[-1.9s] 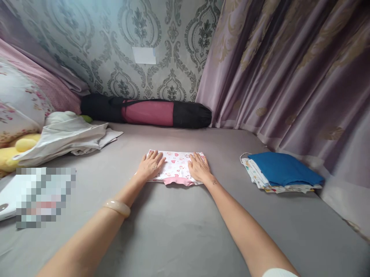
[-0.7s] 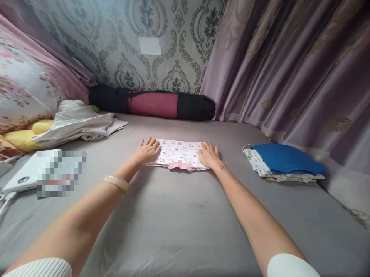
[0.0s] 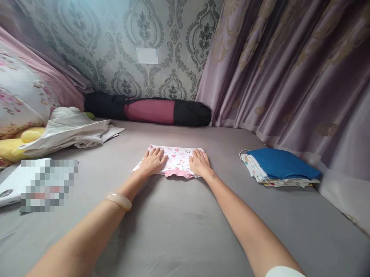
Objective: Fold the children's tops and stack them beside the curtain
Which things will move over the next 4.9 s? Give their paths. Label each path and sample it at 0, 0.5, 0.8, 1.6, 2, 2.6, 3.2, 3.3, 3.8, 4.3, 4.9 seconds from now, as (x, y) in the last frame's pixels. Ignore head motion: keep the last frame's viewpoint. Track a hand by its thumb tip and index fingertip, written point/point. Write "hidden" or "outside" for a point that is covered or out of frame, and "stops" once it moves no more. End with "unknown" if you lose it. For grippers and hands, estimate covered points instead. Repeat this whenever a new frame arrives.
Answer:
left hand: (166, 157)/(164, 152) (171, 156)/(168, 156) (171, 157)/(169, 155) (176, 157)/(176, 157) (166, 158)/(166, 158) (147, 157)/(147, 151) (139, 154)/(142, 151) stops
right hand: (191, 157)/(193, 151) (185, 157)/(188, 151) (185, 157)/(188, 151) (181, 156)/(183, 151) (181, 157)/(182, 151) (169, 155)/(175, 149) (158, 153)/(163, 148) (158, 153)/(162, 148) (157, 154)/(162, 149) (148, 156)/(153, 149) (143, 153)/(147, 146)

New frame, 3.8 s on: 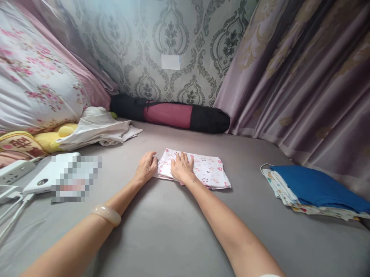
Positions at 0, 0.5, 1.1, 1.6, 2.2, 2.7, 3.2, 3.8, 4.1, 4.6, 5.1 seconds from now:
left hand: (155, 157)/(158, 154) (155, 157)/(158, 154) (155, 156)/(158, 153) (161, 158)/(165, 155) (171, 169)/(175, 161) (171, 169)/(174, 161) (171, 169)/(173, 161) (171, 169)/(174, 161) (171, 169)/(173, 161) (170, 169)/(173, 161) (162, 157)/(157, 159)
right hand: (173, 159)/(178, 154) (165, 160)/(169, 153) (160, 157)/(164, 150) (168, 154)/(167, 148) (174, 159)/(173, 153) (186, 161)/(186, 155) (187, 162)/(187, 155) unknown

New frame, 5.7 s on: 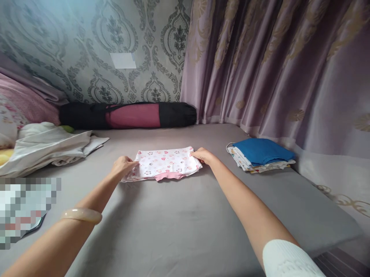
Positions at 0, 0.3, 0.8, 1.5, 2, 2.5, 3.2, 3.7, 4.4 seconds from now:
pink-patterned children's top: (165, 164) (164, 164) (166, 162) (243, 141) (271, 139) (267, 143) (256, 148) stops
left hand: (138, 164)/(135, 166) (140, 161)/(135, 165) (144, 153)/(140, 154) (220, 136)/(215, 137) (250, 142)/(246, 144) (244, 149)/(237, 151) (234, 156)/(230, 158) (209, 158)/(209, 160) (208, 158)/(209, 160)
right hand: (190, 157)/(192, 157) (189, 157)/(191, 157) (193, 154)/(196, 155) (264, 130)/(262, 132) (279, 131)/(282, 129) (278, 137)/(281, 135) (276, 144)/(281, 140) (274, 144)/(277, 146) (259, 136)/(261, 141)

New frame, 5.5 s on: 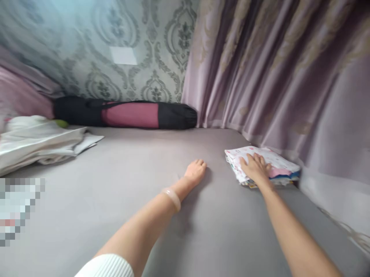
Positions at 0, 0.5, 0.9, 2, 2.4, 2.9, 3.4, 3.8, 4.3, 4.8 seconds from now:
white long-sleeved children's top: (35, 142) (35, 142) (35, 142) (40, 139) (45, 137) (73, 139) (121, 152) (138, 155) (159, 158) (160, 157)
left hand: (203, 168)/(204, 169) (193, 176)/(196, 171) (134, 162)/(140, 159) (30, 148)/(29, 148) (52, 126)/(46, 133) (102, 115)/(102, 121) (142, 132)/(146, 129) (162, 135)/(163, 134) (174, 137)/(179, 128) (166, 131)/(170, 128)
right hand: (243, 158)/(247, 156) (201, 174)/(201, 167) (190, 177)/(191, 169) (191, 177)/(190, 169) (191, 177)/(190, 169) (190, 177)/(190, 169) (190, 177)/(190, 169) (184, 170)/(182, 167) (158, 170)/(156, 164) (153, 171)/(153, 168)

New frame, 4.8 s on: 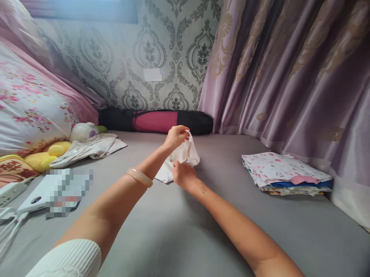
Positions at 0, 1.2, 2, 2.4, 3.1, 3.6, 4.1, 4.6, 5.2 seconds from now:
white long-sleeved children's top: (180, 158) (185, 143) (148, 185) (142, 151) (166, 144) (168, 133) (169, 134) (169, 135) (172, 137)
left hand: (187, 135)/(191, 132) (160, 115)/(161, 116) (98, 96)/(107, 95) (84, 69)/(91, 72) (133, 107)/(131, 111) (137, 101)/(138, 103) (139, 113)/(139, 117) (140, 109)/(143, 113) (143, 103)/(143, 108)
right hand: (175, 169)/(174, 168) (219, 133)/(216, 132) (228, 104)/(228, 110) unknown

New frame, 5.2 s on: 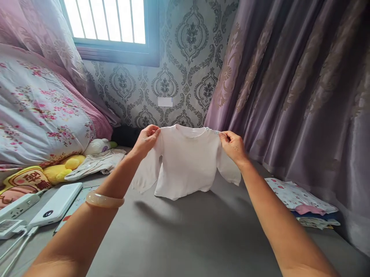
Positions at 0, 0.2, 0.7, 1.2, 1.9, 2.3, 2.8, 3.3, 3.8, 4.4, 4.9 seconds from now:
white long-sleeved children's top: (187, 161) (187, 162) (182, 169) (175, 203) (176, 201) (178, 202) (178, 200) (179, 200) (179, 201) (179, 201) (178, 198)
left hand: (163, 130)/(161, 133) (160, 132)/(160, 133) (145, 138)/(149, 136) (125, 142)/(134, 134) (158, 156)/(160, 159) (160, 160)/(160, 162) (162, 163)/(162, 166) (163, 166)/(163, 168) (169, 166)/(168, 167) (181, 174)/(183, 172) (200, 180)/(204, 180)
right hand: (219, 133)/(217, 137) (220, 133)/(218, 136) (226, 146)/(225, 141) (236, 152)/(230, 148) (207, 162)/(207, 163) (203, 164)/(203, 165) (199, 167)/(200, 169) (200, 169)/(200, 172) (193, 169)/(194, 169) (209, 175)/(208, 176) (222, 207)/(223, 206)

